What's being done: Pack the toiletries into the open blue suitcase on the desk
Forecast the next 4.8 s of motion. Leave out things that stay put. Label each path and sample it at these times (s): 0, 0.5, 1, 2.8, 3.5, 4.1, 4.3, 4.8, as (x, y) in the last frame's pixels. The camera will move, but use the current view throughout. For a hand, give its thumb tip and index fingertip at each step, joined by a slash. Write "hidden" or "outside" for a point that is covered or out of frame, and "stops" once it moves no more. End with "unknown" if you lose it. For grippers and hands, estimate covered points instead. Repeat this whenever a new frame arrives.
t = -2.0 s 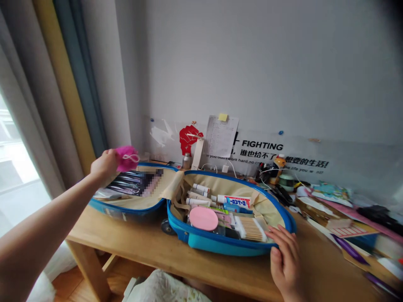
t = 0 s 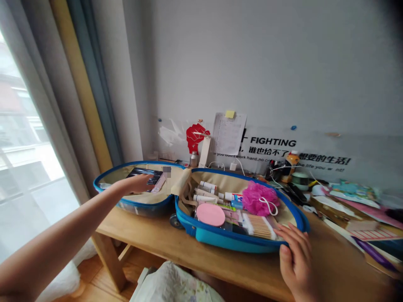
white soft wipes packet: (123, 189) (126, 190) (156, 161) (235, 199) stops
multipack of dark toothbrushes: (146, 179) (146, 179) (146, 179) (146, 179) (146, 176) (174, 165) (205, 186) (211, 198)
left hand: (153, 187)/(154, 179) (132, 188)/(128, 188) (159, 164)/(155, 167) unknown

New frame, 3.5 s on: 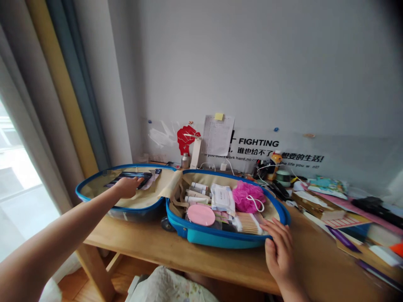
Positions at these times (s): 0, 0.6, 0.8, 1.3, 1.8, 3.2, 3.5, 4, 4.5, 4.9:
multipack of dark toothbrushes: (135, 180) (165, 167) (195, 187) (202, 198) hidden (205, 200) (205, 200) (205, 200) (235, 204) (236, 204)
open blue suitcase: (170, 200) (170, 200) (170, 200) (170, 200) (170, 200) (177, 201) (193, 204) (211, 206) stops
left hand: (133, 188)/(143, 178) (146, 177)/(161, 169) (176, 186)/(188, 187) (187, 196)/(200, 198) unknown
right hand: (268, 239)/(259, 226) (268, 239)/(259, 225) (268, 239)/(259, 226) (268, 239)/(259, 226) (269, 239)/(259, 226) (289, 226)/(275, 223) (273, 195)/(271, 193) (276, 191)/(284, 186) (242, 200)/(250, 200) (240, 204)/(249, 198)

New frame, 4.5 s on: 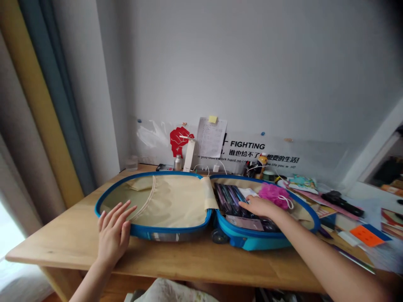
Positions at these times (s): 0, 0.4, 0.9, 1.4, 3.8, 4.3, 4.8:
white soft wipes packet: (249, 195) (249, 195) hidden hidden (245, 194) (245, 194) (215, 199)
multipack of dark toothbrushes: (234, 206) (235, 206) (242, 196) (186, 174) (155, 191) stops
right hand: (238, 201)/(244, 200) (236, 204)/(243, 198) (247, 192)/(247, 183) (199, 172)/(193, 161) (243, 200)/(249, 197) (242, 199)/(245, 192) unknown

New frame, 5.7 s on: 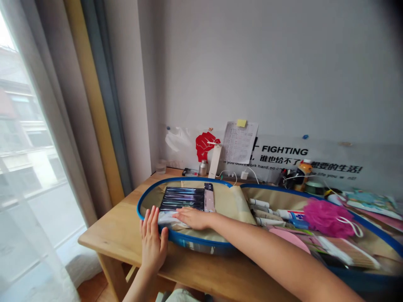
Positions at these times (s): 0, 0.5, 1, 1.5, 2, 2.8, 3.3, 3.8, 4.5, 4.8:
pink mesh bath pouf: (329, 219) (329, 219) (329, 219) (329, 219) (322, 218) (203, 179) (155, 199) (159, 198) stops
right hand: (174, 217)/(170, 217) (173, 228)/(170, 220) (172, 224)/(169, 218) (228, 193)/(224, 182) (305, 208)/(311, 196) (208, 176)/(209, 165) (156, 197)/(158, 195) (177, 210)/(180, 199) (185, 204)/(185, 191) (267, 187)/(268, 184)

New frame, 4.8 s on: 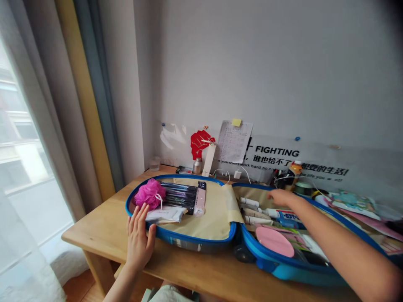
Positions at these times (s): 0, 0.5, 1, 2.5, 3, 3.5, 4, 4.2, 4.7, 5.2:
toothpaste tube: (285, 216) (279, 214) (281, 201) (169, 210) (166, 213) (177, 211) stops
right hand: (258, 186)/(260, 184) (275, 211)/(277, 211) (278, 194)/(281, 200) (169, 211)/(172, 204) (162, 218)/(154, 217) (191, 198)/(185, 198) (292, 221)/(288, 219) (294, 228)/(283, 223) (286, 222)/(276, 216) (265, 218)/(261, 215)

